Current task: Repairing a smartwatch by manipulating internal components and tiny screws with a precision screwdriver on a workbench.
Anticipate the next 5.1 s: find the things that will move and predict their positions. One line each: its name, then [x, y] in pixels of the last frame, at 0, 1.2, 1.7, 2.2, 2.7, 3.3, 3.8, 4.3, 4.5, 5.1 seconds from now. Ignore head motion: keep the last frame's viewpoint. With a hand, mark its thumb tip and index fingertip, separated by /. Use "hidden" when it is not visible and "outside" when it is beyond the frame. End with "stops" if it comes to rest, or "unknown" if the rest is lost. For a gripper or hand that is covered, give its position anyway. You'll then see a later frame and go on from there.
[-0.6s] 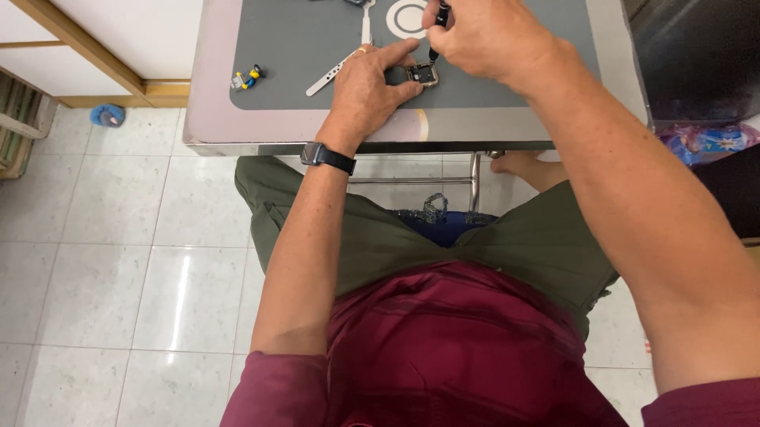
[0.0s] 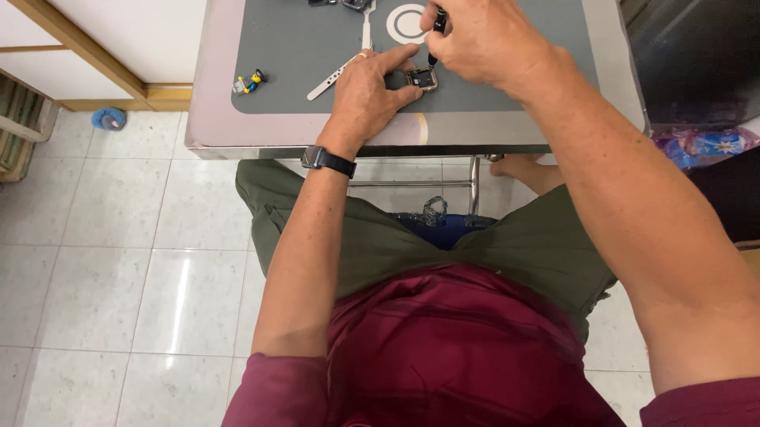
right hand: [439, 18]/[446, 24] [443, 21]/[454, 11] [441, 28]/[435, 21] [451, 11]/[461, 17] [451, 20]/[464, 26] [450, 19]/[465, 26] [447, 22]/[451, 26] [450, 20]/[455, 25] stops

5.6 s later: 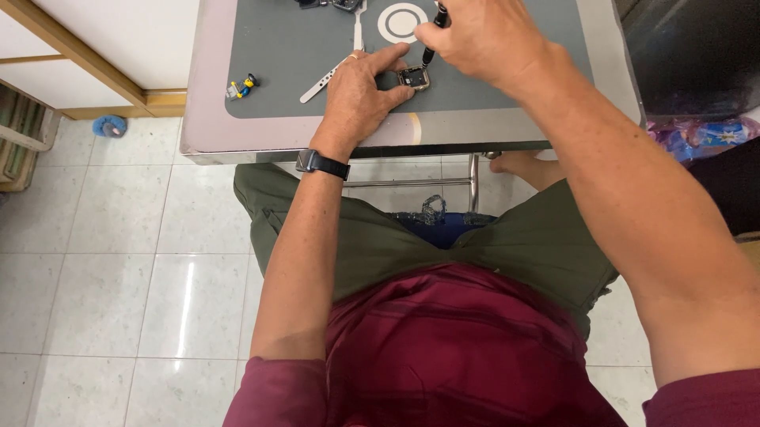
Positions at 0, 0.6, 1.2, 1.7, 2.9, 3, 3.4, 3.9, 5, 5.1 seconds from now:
right hand: [434, 27]/[449, 11] [433, 30]/[433, 29] [432, 32]/[432, 6] [433, 32]/[429, 26] [429, 26]/[401, 4] [424, 26]/[413, 2] [428, 21]/[400, 2] [427, 12]/outside [425, 26]/[419, 1] [427, 30]/outside

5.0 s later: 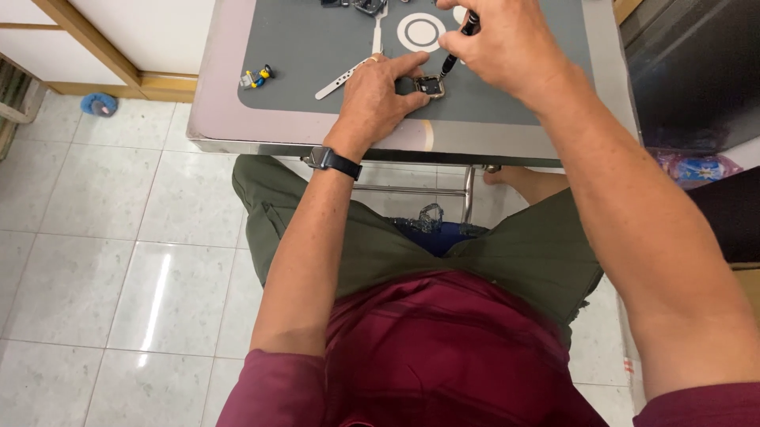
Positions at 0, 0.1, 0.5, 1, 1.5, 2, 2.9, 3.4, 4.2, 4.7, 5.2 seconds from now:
right hand: [450, 36]/[447, 12] [452, 41]/[432, 5] [452, 33]/[426, 9] [455, 39]/[430, 11] [456, 28]/[439, 6] [455, 32]/[443, 12] [454, 27]/[437, 7] [451, 31]/[440, 7] [455, 29]/[442, 11] stops

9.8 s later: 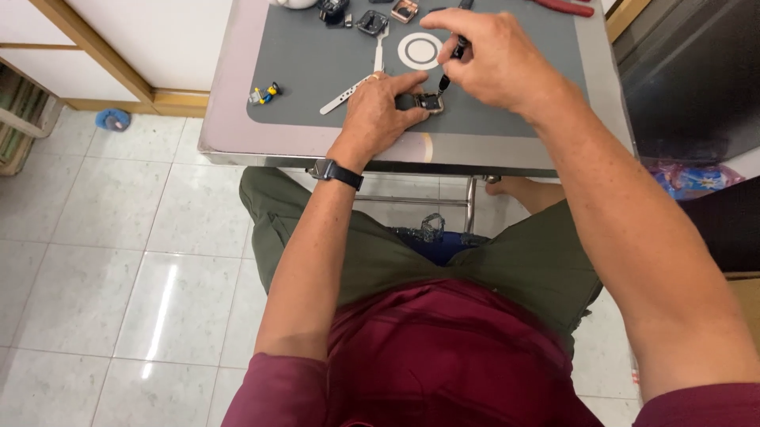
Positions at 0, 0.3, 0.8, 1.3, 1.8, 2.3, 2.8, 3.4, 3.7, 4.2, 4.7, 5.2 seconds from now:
black precision screwdriver: [454, 62] [457, 57] [457, 56] [457, 59] [457, 57] [455, 62] [456, 60] [456, 59] [456, 59] [456, 59] [468, 52] hidden
right hand: [453, 44]/[426, 28] [454, 48]/[428, 17] [451, 58]/[440, 17] [452, 46]/[436, 18] [448, 52]/[433, 22] [452, 46]/[428, 25] [452, 49]/[434, 24] [450, 48]/[434, 20] [451, 50]/[435, 20] [445, 53]/[436, 20] [461, 41]/[447, 6] [613, 84]/[614, 50]

